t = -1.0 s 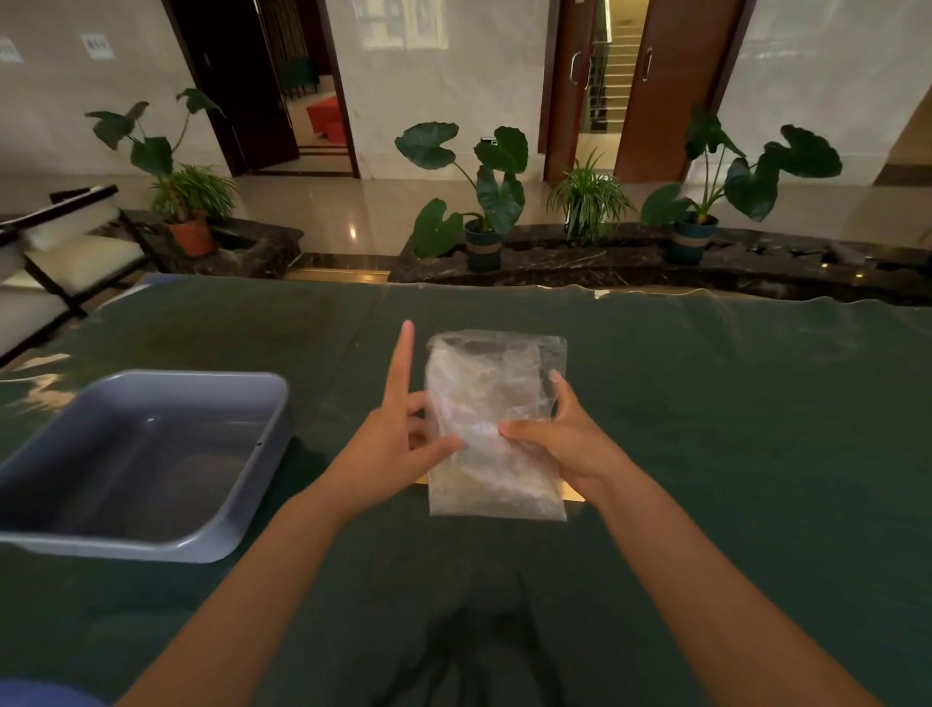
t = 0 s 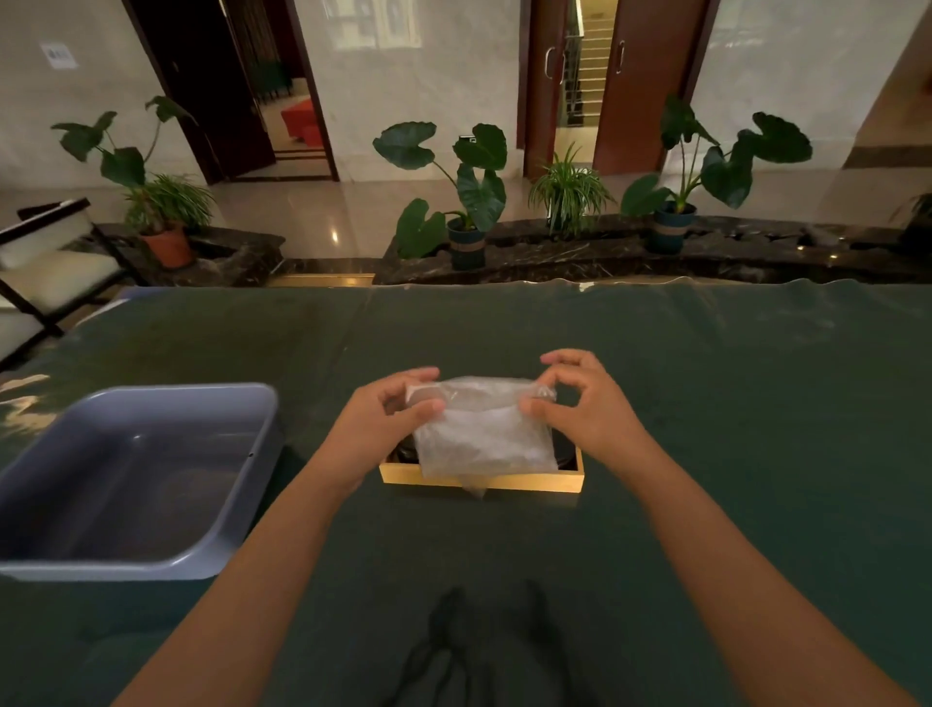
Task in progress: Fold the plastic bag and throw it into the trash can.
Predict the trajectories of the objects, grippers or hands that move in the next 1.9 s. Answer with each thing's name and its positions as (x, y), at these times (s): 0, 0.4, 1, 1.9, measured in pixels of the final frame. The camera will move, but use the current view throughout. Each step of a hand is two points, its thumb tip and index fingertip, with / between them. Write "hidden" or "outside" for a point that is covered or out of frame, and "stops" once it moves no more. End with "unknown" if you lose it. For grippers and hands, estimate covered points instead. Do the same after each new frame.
clear plastic bag: (485, 429) (625, 508) outside outside
left hand: (445, 407)/(445, 401) (581, 491)/(589, 463) outside outside
right hand: (519, 403)/(533, 406) (659, 515)/(665, 485) outside outside

